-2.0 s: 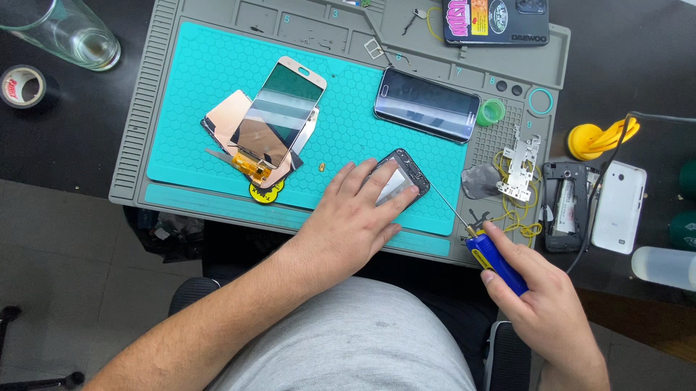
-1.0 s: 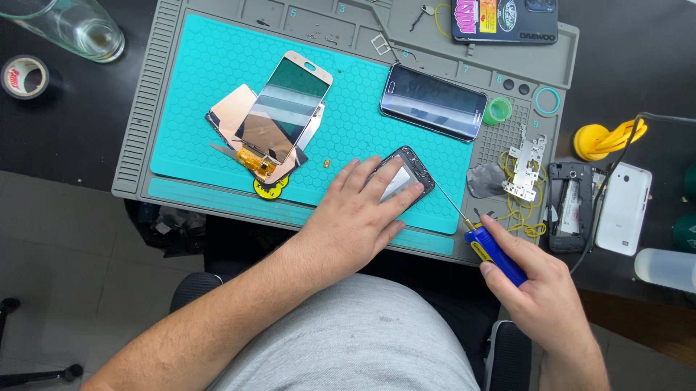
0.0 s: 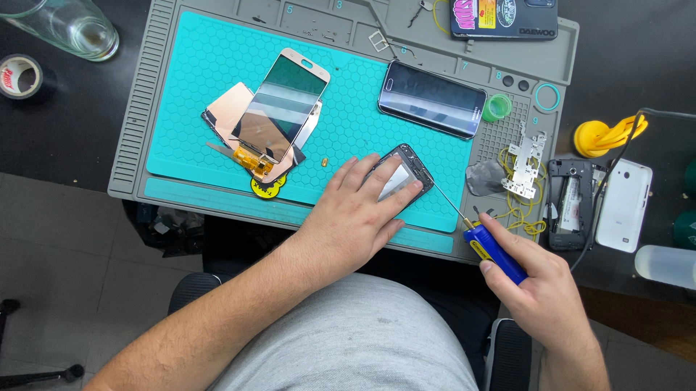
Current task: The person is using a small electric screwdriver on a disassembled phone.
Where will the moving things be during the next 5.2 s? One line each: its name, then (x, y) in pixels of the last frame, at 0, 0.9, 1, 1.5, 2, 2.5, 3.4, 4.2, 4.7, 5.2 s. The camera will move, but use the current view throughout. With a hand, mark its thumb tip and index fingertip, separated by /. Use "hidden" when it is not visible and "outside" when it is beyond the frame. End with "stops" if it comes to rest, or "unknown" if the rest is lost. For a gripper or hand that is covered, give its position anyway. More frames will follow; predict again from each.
left hand: (403, 224)/(419, 186) (402, 221)/(418, 183) (402, 219)/(418, 182) (401, 218)/(418, 182) (403, 216)/(429, 178) (404, 215)/(431, 179) (401, 210)/(427, 175) (403, 214)/(431, 176) (401, 209)/(427, 169) (401, 208)/(430, 165)

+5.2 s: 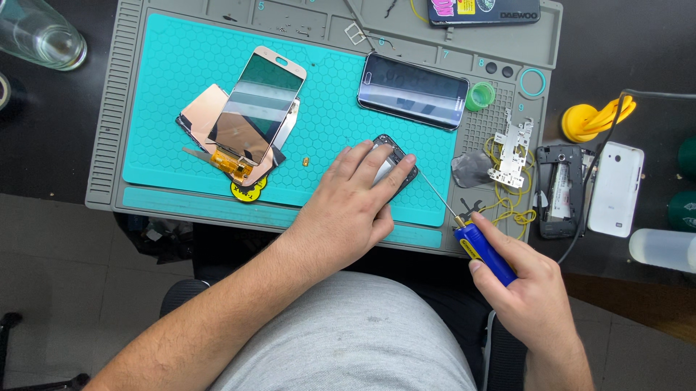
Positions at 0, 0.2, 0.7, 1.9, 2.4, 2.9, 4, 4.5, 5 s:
blue electric screwdriver: (477, 249) (479, 246) (471, 235) (469, 234) (469, 234) (469, 234) (464, 229) (462, 225) (465, 222)
left hand: (386, 205)/(412, 160) (384, 203)/(406, 154) (380, 210)/(400, 171) (381, 212)/(407, 169) stops
right hand: (476, 267)/(476, 218) (477, 264)/(478, 216) (469, 254)/(465, 205) (468, 252)/(463, 202) (468, 252)/(464, 204) (467, 254)/(462, 205) (464, 248)/(459, 200) (462, 244)/(456, 195) (468, 241)/(458, 193)

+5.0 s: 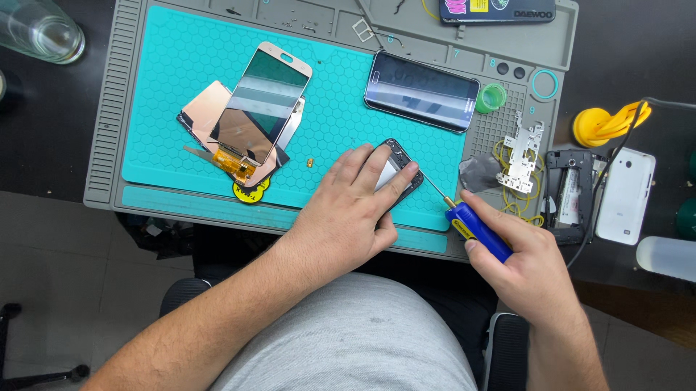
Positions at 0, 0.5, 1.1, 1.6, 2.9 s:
blue electric screwdriver: (472, 226) (475, 222) (479, 220) (475, 217) (455, 246)
black disassembled phone frame: (384, 176) (384, 176) (383, 176) (383, 176) (377, 197)
left hand: (387, 215)/(416, 168) (388, 216)/(415, 166) (388, 215)/(415, 165) (388, 215)/(415, 165) (379, 233)/(403, 186)
right hand: (474, 246)/(465, 196) (479, 243)/(464, 192) (483, 240)/(468, 189) (479, 239)/(465, 187) (450, 263)/(450, 211)

